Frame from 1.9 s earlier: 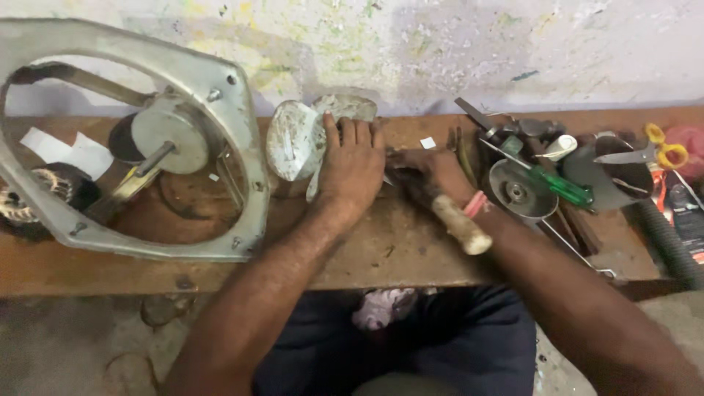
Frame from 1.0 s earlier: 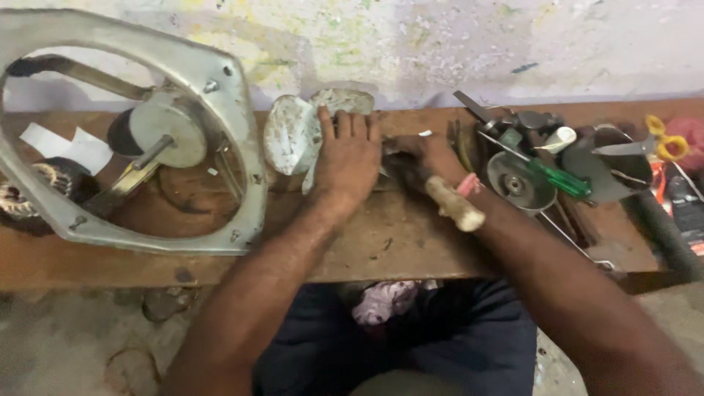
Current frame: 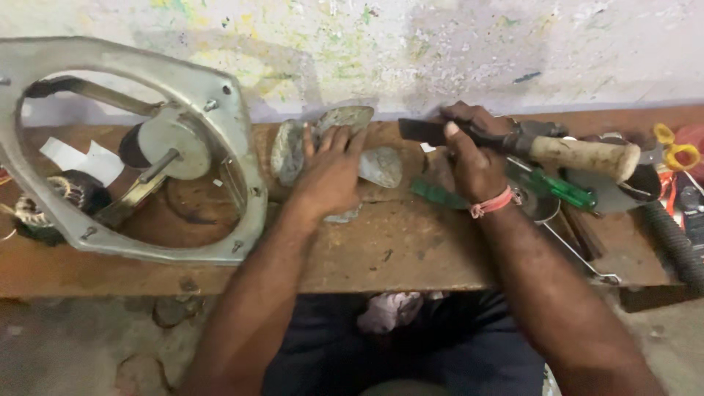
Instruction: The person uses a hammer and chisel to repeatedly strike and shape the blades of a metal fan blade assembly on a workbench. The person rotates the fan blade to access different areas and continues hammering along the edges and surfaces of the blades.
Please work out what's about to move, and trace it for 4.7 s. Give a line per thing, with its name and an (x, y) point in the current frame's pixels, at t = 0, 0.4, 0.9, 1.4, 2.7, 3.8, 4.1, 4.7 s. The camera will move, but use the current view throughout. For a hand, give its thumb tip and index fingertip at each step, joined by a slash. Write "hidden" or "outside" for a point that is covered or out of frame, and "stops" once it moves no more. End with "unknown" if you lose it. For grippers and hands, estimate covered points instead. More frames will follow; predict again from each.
flat chisel with wooden handle: (517, 145) (515, 136) (549, 141) (490, 166) (444, 217) (442, 214) (441, 211) (431, 198)
left hand: (367, 190)/(358, 127) (401, 159)/(402, 131) (356, 125)/(339, 136) (360, 155)/(329, 127) (375, 164)/(367, 157) (371, 169)/(365, 163) stops
right hand: (449, 126)/(444, 114) (460, 137)/(441, 125) (476, 117)/(472, 104) (426, 139)/(431, 128) (414, 203)/(400, 181) (410, 190)/(397, 172) stops

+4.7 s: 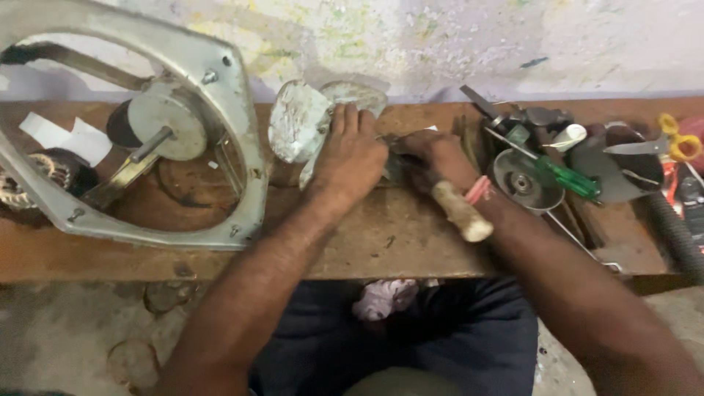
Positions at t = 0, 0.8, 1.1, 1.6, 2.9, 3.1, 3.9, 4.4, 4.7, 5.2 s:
grey metal four-blade fan: (333, 135) (331, 137) (331, 136) (330, 138) (337, 142) (337, 142) (333, 144) (317, 119) (318, 115) (325, 111)
flat chisel with wooden handle: (435, 185) (422, 183) (417, 177) (430, 181) (514, 136) (504, 138) (490, 162) (449, 206) (413, 226) (418, 220)
left hand: (375, 155)/(368, 150) (373, 152)/(367, 147) (373, 152)/(365, 147) (373, 149)/(368, 144) (385, 147)/(381, 107) (397, 145)/(399, 125) (387, 155)/(396, 163) (370, 133)/(364, 116) (367, 133)/(363, 117) (368, 139)/(366, 128)
right hand: (414, 173)/(404, 154) (398, 171)/(389, 150) (403, 163)/(390, 146) (410, 157)/(394, 145) (452, 127)/(437, 112) (447, 140)/(431, 127) (427, 147)/(424, 133) (410, 178)/(402, 156) (398, 194)/(380, 170) (394, 193)/(380, 168)

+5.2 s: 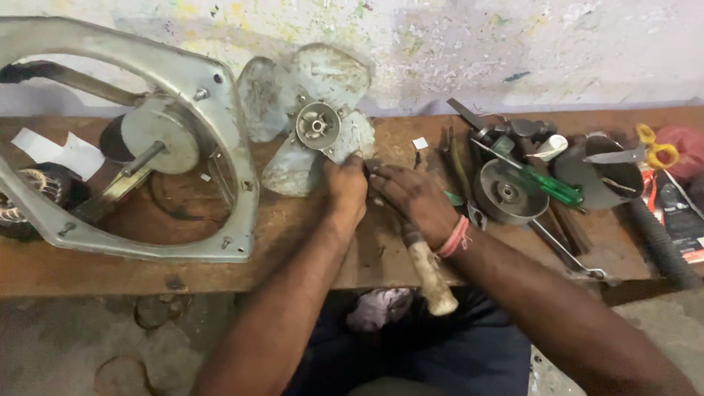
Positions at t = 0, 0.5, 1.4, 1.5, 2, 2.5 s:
grey metal four-blade fan: (316, 124) (315, 124) (313, 124) (312, 123) (318, 125) (327, 134)
flat chisel with wooden handle: (408, 230) (395, 220) (401, 230) (402, 228) (395, 217) (408, 222)
left hand: (358, 151)/(356, 140) (359, 156)/(364, 149) (356, 152)/(351, 136) (358, 150)/(355, 141) (366, 161)/(368, 148) (356, 186)/(345, 185)
right hand: (384, 204)/(370, 179) (385, 194)/(368, 164) (378, 197)/(369, 170) (380, 199)/(371, 173) (378, 189)/(374, 157) (377, 195)/(367, 168)

